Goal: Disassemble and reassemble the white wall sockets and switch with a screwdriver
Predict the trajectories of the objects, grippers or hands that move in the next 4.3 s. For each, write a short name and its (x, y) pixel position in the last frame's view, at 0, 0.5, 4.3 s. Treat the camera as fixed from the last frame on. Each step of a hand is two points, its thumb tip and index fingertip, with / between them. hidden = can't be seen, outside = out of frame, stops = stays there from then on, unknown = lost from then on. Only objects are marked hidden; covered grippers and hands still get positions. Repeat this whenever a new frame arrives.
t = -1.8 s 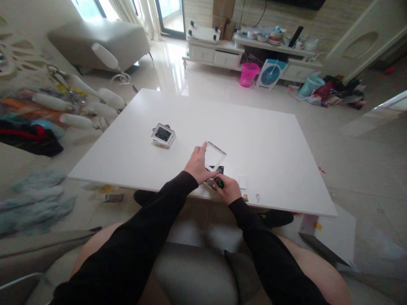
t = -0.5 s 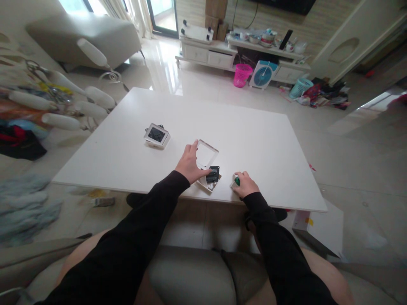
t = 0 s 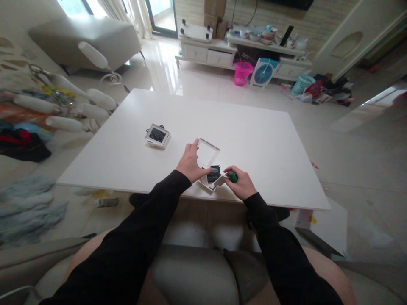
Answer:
green-handled screwdriver: (233, 177) (228, 175) (195, 186)
white switch cover frame: (207, 153) (209, 159) (140, 156)
black switch module: (214, 174) (213, 173) (143, 155)
small white switch rocker plate: (219, 181) (214, 178) (143, 158)
left hand: (212, 170)/(201, 138) (211, 177)/(207, 144) (197, 164)/(196, 155)

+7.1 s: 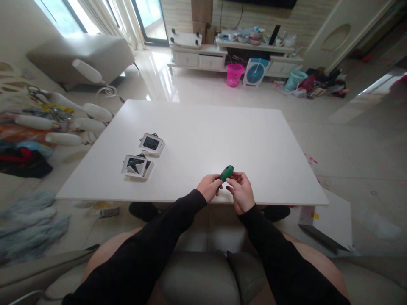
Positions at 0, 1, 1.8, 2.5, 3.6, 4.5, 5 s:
green-handled screwdriver: (225, 175) (226, 175) (225, 175) (225, 178) (235, 179) (238, 182) (221, 187)
white socket cover frame: (151, 142) (151, 142) (151, 142) (151, 142) (151, 142) (206, 176) (206, 177)
black socket module with white face: (151, 142) (151, 142) (151, 142) (151, 142) (151, 142) (206, 176) (206, 176)
white socket back box: (153, 150) (153, 150) (153, 150) (153, 150) (153, 150) (206, 186) (206, 186)
left hand: (221, 183)/(222, 187) (223, 183)/(225, 186) (223, 183)/(225, 186) (220, 180)/(221, 182) (177, 159)/(175, 159) (200, 188)/(201, 189) (198, 185)/(198, 179)
right hand: (227, 178)/(232, 174) (227, 178)/(232, 174) (227, 177)/(232, 175) (228, 174)/(229, 173) (245, 175)/(243, 172) (241, 164)/(236, 167) (216, 190)/(211, 182)

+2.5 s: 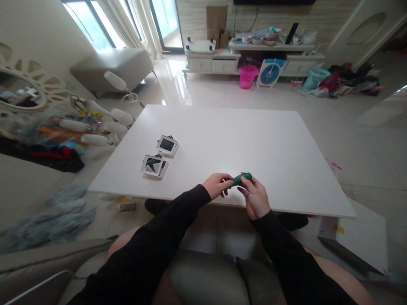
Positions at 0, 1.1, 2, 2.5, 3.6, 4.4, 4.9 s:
green-handled screwdriver: (238, 180) (248, 182) (251, 185) (233, 189) (251, 175) (244, 191) (246, 186)
white socket cover frame: (167, 145) (167, 145) (216, 177) (216, 178) (243, 166) (238, 180) (239, 182)
black socket module with white face: (167, 145) (167, 145) (217, 177) (216, 178) (221, 178) (225, 178) (225, 178)
white socket back box: (169, 152) (169, 152) (216, 186) (215, 188) (219, 188) (227, 184) (227, 184)
left hand: (232, 182)/(233, 184) (190, 160)/(188, 160) (212, 189)/(213, 190) (209, 186)/(210, 180) (213, 185)/(212, 168) (220, 186)/(225, 173) (218, 178)/(221, 174)
right hand: (241, 176)/(241, 175) (259, 178)/(256, 175) (254, 167)/(249, 170) (227, 191)/(223, 183) (249, 178)/(245, 168) (246, 196)/(241, 190) (242, 191)/(242, 186)

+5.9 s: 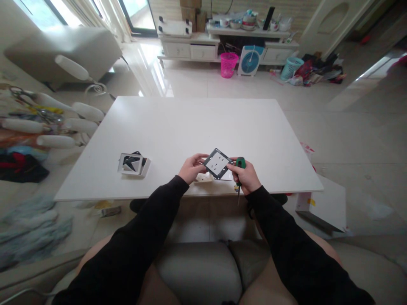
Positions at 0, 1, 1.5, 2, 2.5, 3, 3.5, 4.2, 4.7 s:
green-handled screwdriver: (240, 169) (245, 167) (244, 167) (242, 168) (230, 171) (237, 172) (235, 169) stops
black socket module with white face: (218, 164) (230, 154) (226, 155) (223, 163) (202, 168) (180, 162) (188, 164) (179, 175) (180, 175)
right hand: (226, 164)/(229, 161) (231, 158)/(237, 157) (231, 158)/(236, 157) (227, 162)/(233, 161) (214, 166)/(218, 164) (224, 164)/(228, 166) (224, 168)/(227, 171) stops

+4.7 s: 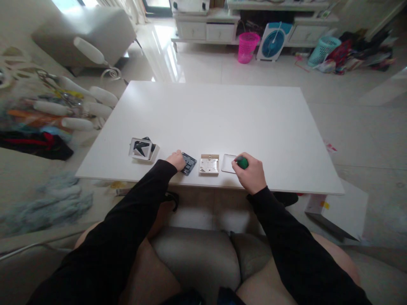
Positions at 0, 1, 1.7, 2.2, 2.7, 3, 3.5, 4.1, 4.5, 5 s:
green-handled screwdriver: (243, 164) (235, 166) (242, 167) (234, 173) (225, 180) (220, 180) (219, 180) (222, 174) stops
white socket back box: (209, 164) (211, 162) (220, 152) (214, 157) (213, 162) (209, 162) (210, 162) (214, 156) (214, 158) (211, 155)
left hand: (182, 161)/(182, 158) (206, 170)/(209, 171) (204, 152)/(201, 145) (206, 154)/(211, 156) (212, 154)/(209, 160) (206, 152)/(203, 161) (209, 154)/(204, 161) (211, 160)/(210, 153) (212, 159)/(210, 155) (205, 151)/(201, 154)
right hand: (233, 161)/(235, 165) (227, 165)/(228, 166) (228, 157)/(231, 157) (222, 160)/(224, 163) (220, 158)/(220, 163) (216, 160)/(214, 163) (216, 158)/(213, 162) (223, 153)/(220, 156) (222, 156)/(221, 158) (220, 160)/(222, 160)

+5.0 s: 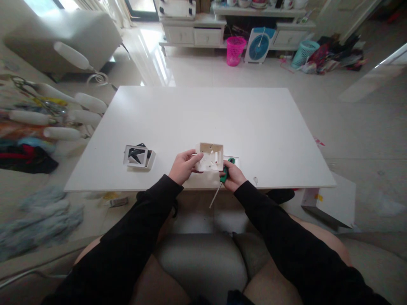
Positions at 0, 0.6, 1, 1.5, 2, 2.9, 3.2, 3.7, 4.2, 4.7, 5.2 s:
green-handled screwdriver: (223, 178) (238, 167) (241, 161) (245, 163) (221, 181) (215, 186) (219, 181) (212, 184) (215, 185) (209, 189) (221, 169)
black socket module with white face: (180, 166) (180, 166) (180, 166) (180, 166) (187, 167) (183, 156) (181, 151) (182, 153) (182, 153) (187, 153) (193, 157)
white socket back box: (211, 158) (209, 164) (210, 166) (209, 168) (209, 169) (209, 169) (209, 168) (204, 172) (204, 172) (204, 170) (202, 175)
left hand: (206, 154)/(201, 158) (204, 161)/(201, 165) (208, 164)/(204, 165) (198, 173)/(202, 163) (184, 177)/(190, 166) (191, 157)/(184, 150) (177, 142)/(188, 141) (178, 143)/(190, 142) (177, 144)/(187, 141) (182, 145)/(188, 146) (190, 148)/(193, 149)
right hand: (219, 162)/(221, 162) (229, 164)/(230, 160) (233, 165)/(233, 158) (238, 165)/(237, 162) (222, 185)/(217, 180) (216, 189)/(211, 180) (218, 184)/(217, 178) (212, 188)/(210, 186) (215, 189)/(213, 186) (209, 193)/(201, 182) (209, 169)/(210, 166)

